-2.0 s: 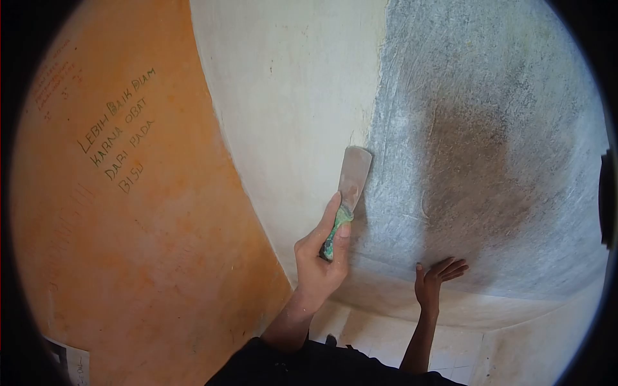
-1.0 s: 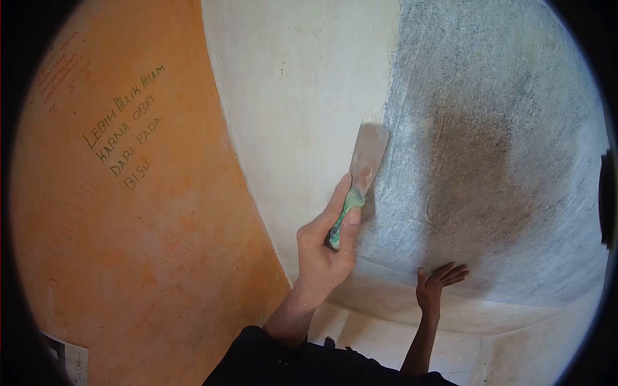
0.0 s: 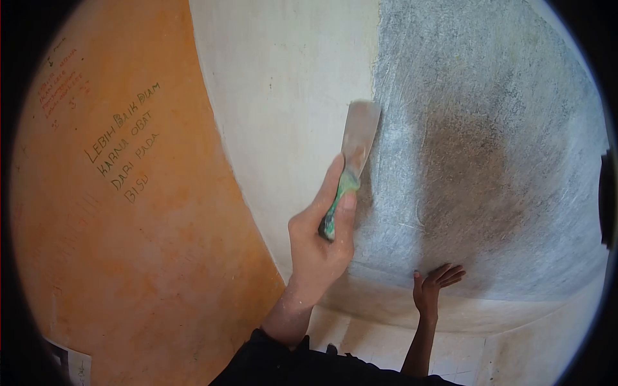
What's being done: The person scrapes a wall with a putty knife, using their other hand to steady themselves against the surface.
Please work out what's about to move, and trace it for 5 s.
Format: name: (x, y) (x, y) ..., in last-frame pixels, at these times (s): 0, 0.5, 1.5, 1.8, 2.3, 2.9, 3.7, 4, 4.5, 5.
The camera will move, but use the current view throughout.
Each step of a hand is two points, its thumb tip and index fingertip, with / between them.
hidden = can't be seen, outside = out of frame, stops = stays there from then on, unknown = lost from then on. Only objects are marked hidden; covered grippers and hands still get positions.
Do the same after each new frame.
putty knife with green handle: (353, 166) (352, 166) (358, 125) (357, 123) (347, 177) (346, 223) (343, 226) (340, 225) (340, 230) (347, 226)
left hand: (351, 192)/(336, 156) (351, 188)/(336, 152) (354, 154)/(340, 119) (354, 152)/(338, 117) (338, 206)/(331, 173) (343, 245)/(335, 219) (336, 250)/(330, 225) (335, 247)/(331, 223) (338, 246)/(332, 224) (350, 246)/(340, 223)

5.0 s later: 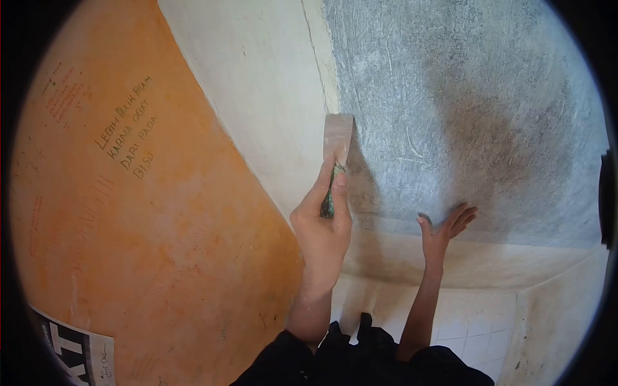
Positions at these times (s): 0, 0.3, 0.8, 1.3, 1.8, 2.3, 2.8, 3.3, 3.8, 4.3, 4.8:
putty knife with green handle: (337, 160) (332, 188) (342, 166) (335, 170) (328, 163) (330, 158) (336, 160) (329, 158) (342, 155) (340, 164) (331, 155)
left hand: (343, 178)/(331, 159) (333, 205)/(323, 186) (343, 183)/(331, 165) (337, 186)/(326, 169) (331, 180)/(320, 164) (329, 177)/(321, 159) (338, 180)/(327, 163) (331, 179)/(323, 165) (344, 173)/(336, 158) (339, 182)/(331, 164) (331, 172)/(322, 154)

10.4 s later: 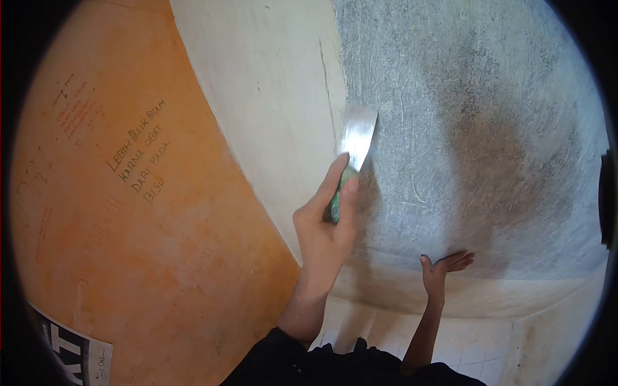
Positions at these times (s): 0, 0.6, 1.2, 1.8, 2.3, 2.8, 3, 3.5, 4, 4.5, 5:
putty knife with green handle: (352, 163) (342, 192) (338, 189) (336, 187) (342, 188) (344, 152) (351, 209) (350, 177) (343, 173) (343, 193) (334, 184)
left hand: (352, 184)/(341, 164) (341, 214)/(331, 194) (335, 209)/(326, 189) (337, 206)/(327, 188) (343, 205)/(332, 186) (343, 177)/(330, 154) (352, 217)/(341, 195) (345, 201)/(337, 179) (342, 195)/(333, 172) (342, 210)/(331, 189) (333, 203)/(322, 181)

